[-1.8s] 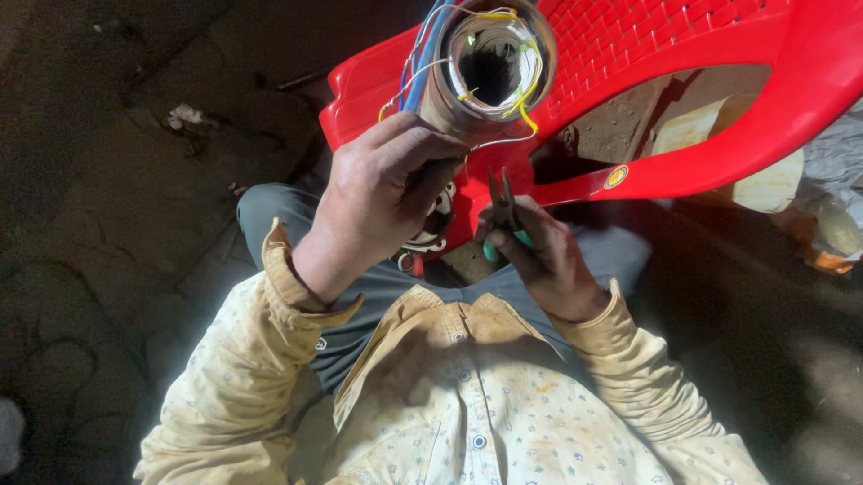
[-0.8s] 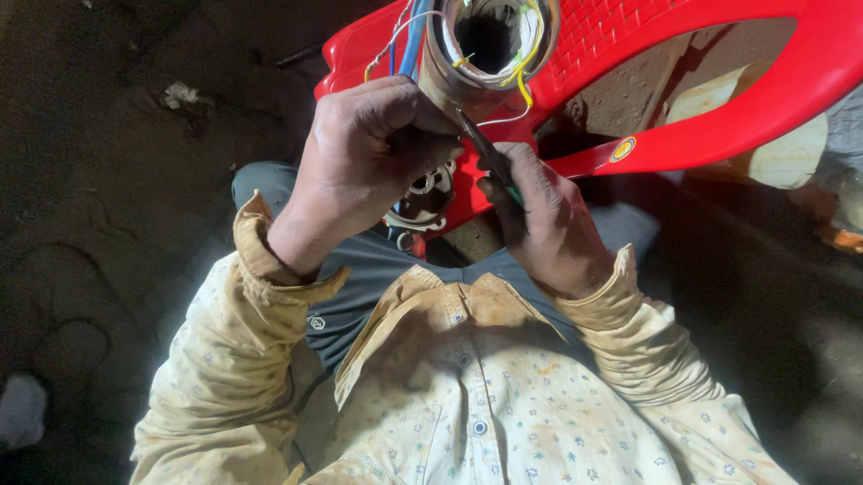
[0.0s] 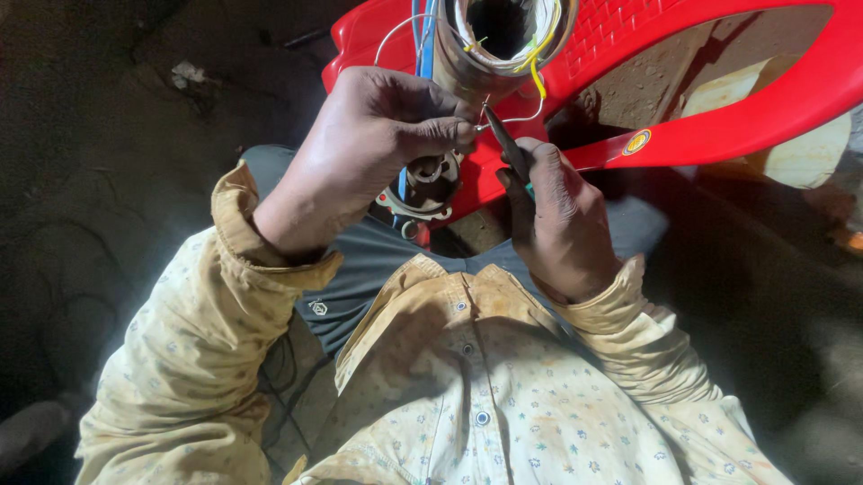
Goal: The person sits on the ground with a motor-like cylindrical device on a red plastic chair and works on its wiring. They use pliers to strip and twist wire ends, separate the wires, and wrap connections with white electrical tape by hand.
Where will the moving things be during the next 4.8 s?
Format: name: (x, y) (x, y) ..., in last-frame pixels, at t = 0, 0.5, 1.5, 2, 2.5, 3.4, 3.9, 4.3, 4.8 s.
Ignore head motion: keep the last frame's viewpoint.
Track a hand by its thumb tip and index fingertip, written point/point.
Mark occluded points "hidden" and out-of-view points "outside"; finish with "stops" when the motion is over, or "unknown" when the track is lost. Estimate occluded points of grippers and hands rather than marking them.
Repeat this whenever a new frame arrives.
green-handled pliers: (512, 154) (514, 147) (514, 144) (514, 142) (519, 138) (522, 128) (526, 134) stops
spliced white and red wire: (485, 125) (486, 115) (503, 105) (505, 100) (511, 94) (513, 82) (520, 89) (507, 98) (511, 101)
left hand: (468, 129)/(469, 123) (470, 126)/(471, 104) (457, 146)/(472, 123) (449, 166)/(463, 156) (487, 111)/(477, 102) (457, 129)/(460, 93) (479, 116)/(470, 94) (478, 106)/(483, 96) (493, 112)/(497, 97)
right hand: (515, 184)/(517, 144) (498, 179)/(506, 151) (500, 177)/(507, 162) (498, 178)/(507, 158) (500, 167)/(513, 138) (502, 161)/(512, 140) (511, 168)/(520, 143) (515, 183)/(520, 148) (518, 183)/(524, 149)

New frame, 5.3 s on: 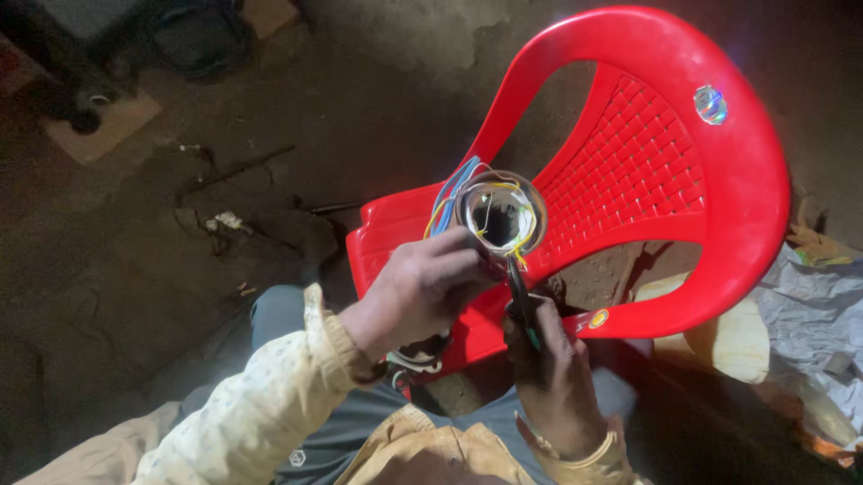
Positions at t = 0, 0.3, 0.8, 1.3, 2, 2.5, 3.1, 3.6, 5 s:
green-handled pliers: (522, 300) (518, 303) (521, 302) (513, 301) (516, 301) (513, 307) (512, 307) (512, 306) (593, 328)
spliced white and red wire: (515, 271) (512, 269) (507, 273) (507, 270) (501, 273) (503, 277) (502, 276) (508, 272) (540, 285)
left hand: (486, 281)/(495, 267) (494, 270)/(490, 271) (486, 280)/(498, 272) (465, 294)/(475, 268) (483, 276)/(490, 268) (473, 300)/(478, 286) (483, 285)/(481, 272) (493, 291)/(490, 271) (506, 300)/(514, 289)
right hand: (507, 326)/(512, 311) (511, 331)/(517, 304) (524, 334)/(525, 298) (504, 328)/(504, 310) (502, 332)/(510, 307) (499, 329)/(500, 318) (501, 329)/(508, 312) (501, 327)/(504, 309) (607, 369)/(588, 332)

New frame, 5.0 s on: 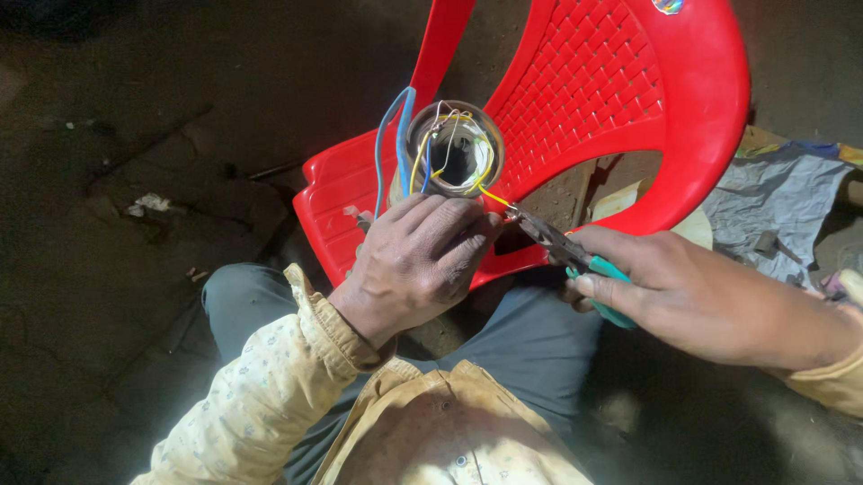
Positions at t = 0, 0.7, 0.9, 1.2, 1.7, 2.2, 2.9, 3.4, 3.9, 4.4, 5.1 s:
green-handled pliers: (566, 251) (573, 248) (559, 249) (509, 239) (486, 230) (494, 239) (573, 252) (571, 265) (487, 242) (461, 226) (493, 239)
spliced white and red wire: (511, 217) (520, 216) (522, 210) (500, 200) (493, 201) (484, 204) (520, 242) (514, 236) (474, 208) (458, 201) (480, 205)
left hand: (480, 239)/(486, 226) (484, 267)/(506, 237) (483, 265)/(501, 224) (477, 226)/(480, 212) (472, 220)/(471, 208) (463, 217)/(464, 209) (488, 277)/(499, 260) (492, 259)/(494, 247) (454, 223)/(452, 210) (450, 209)/(445, 202) (461, 219)/(460, 210)
right hand: (585, 287)/(561, 256) (597, 285)/(589, 270) (558, 280)/(545, 242) (484, 252)/(483, 241) (462, 226)/(466, 215) (466, 246)/(460, 216) (603, 264)/(593, 242) (585, 307)/(570, 268) (475, 259)/(472, 231) (438, 226)/(450, 215) (490, 265)/(479, 228)

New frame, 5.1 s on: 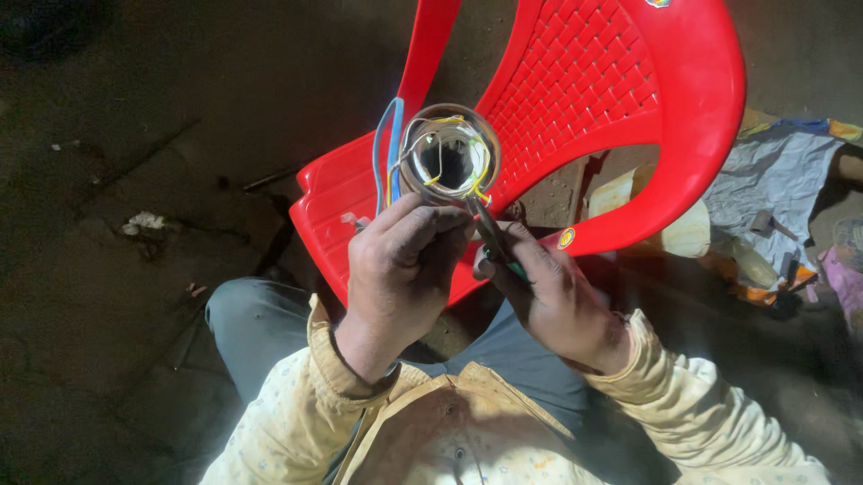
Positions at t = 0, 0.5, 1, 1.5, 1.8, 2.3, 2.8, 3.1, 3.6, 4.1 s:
green-handled pliers: (495, 242) (468, 227) (569, 281) (583, 286) (579, 287) (572, 293) (517, 276) (490, 270) (465, 260) (494, 275)
spliced white and red wire: (480, 210) (462, 202) (497, 247) (524, 266) (523, 270) (533, 272) (497, 247) (481, 241) (464, 229) (485, 244)
left hand: (462, 226)/(461, 217) (454, 217)/(450, 200) (461, 274)/(469, 262) (476, 312)/(501, 275) (481, 309)/(503, 276) (498, 316)/(513, 285) (476, 270)/(474, 258) (460, 264)/(461, 253) (448, 252)/(451, 242) (465, 273)/(471, 250)
right hand: (494, 268)/(480, 233) (452, 236)/(451, 214) (596, 322)/(593, 305) (613, 308)/(627, 290) (614, 304)/(619, 284) (600, 316)/(584, 293) (533, 309)/(512, 271) (476, 291)/(473, 272) (439, 263)/(444, 250) (486, 304)/(475, 262)

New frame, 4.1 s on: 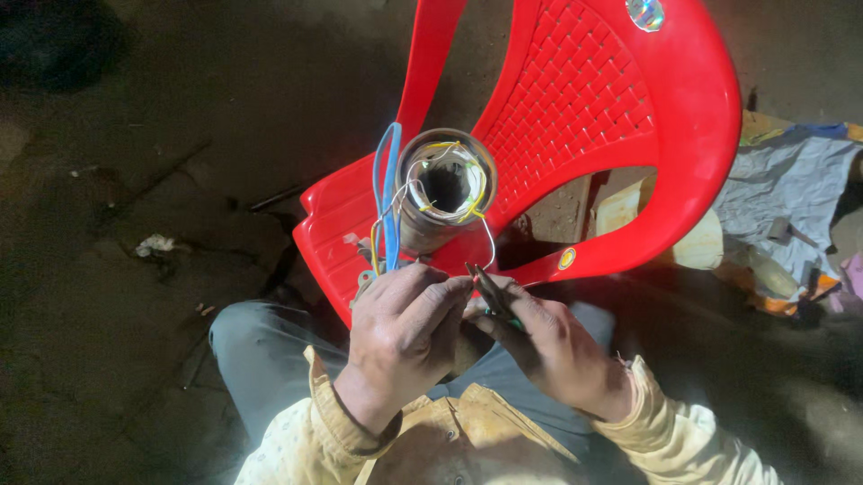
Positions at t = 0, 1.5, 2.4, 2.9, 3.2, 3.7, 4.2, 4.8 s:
green-handled pliers: (494, 299) (569, 296) (550, 305) (477, 276) (450, 267) (475, 281) (452, 270) (445, 259)
spliced white and red wire: (483, 269) (522, 278) (516, 275) (475, 249) (449, 241) (453, 249) (446, 239) (442, 233)
left hand: (461, 300)/(466, 279) (495, 320)/(500, 300) (476, 327)/(490, 293) (450, 272)/(448, 261) (439, 264)/(435, 251) (439, 273)/(444, 258) (435, 261)/(434, 249) (436, 248)/(436, 240)
right hand: (486, 329)/(473, 286) (604, 326)/(557, 292) (543, 346)/(545, 320) (463, 290)/(453, 268) (425, 269)/(427, 254) (463, 308)/(453, 293) (436, 272)/(430, 253) (445, 237)/(418, 229)

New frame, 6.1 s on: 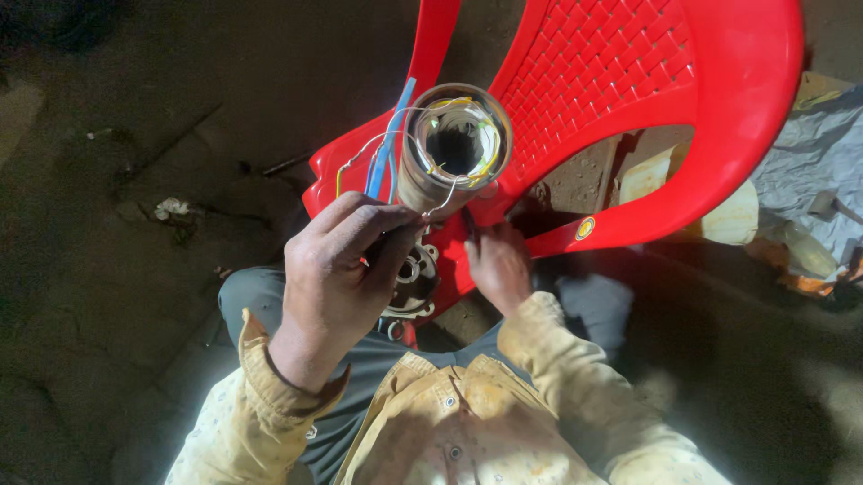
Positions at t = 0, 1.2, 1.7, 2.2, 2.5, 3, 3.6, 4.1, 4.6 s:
green-handled pliers: (471, 226) (460, 246) stops
roll of white electrical tape: hidden hidden hidden hidden hidden (470, 345) (484, 340) (474, 343) (449, 229)
spliced white and red wire: (431, 212) (469, 211) (467, 222) (450, 235) (450, 235) (450, 235) (450, 235) (450, 235) (453, 212)
left hand: (417, 226)/(411, 216) (438, 235)/(436, 216) (439, 254)/(440, 215) (465, 474)/(488, 449) (370, 335)/(351, 308) (456, 349)/(452, 318) (453, 358)/(452, 334) (440, 339)/(448, 339) (428, 238)/(420, 217)
right hand: (463, 236)/(477, 232) (449, 351)/(417, 266) (510, 353)/(510, 337) (462, 189)/(465, 177) (473, 198)/(478, 191) (492, 368)/(475, 355) (480, 367)/(487, 341) (489, 369)/(486, 350) (460, 249)/(453, 233)

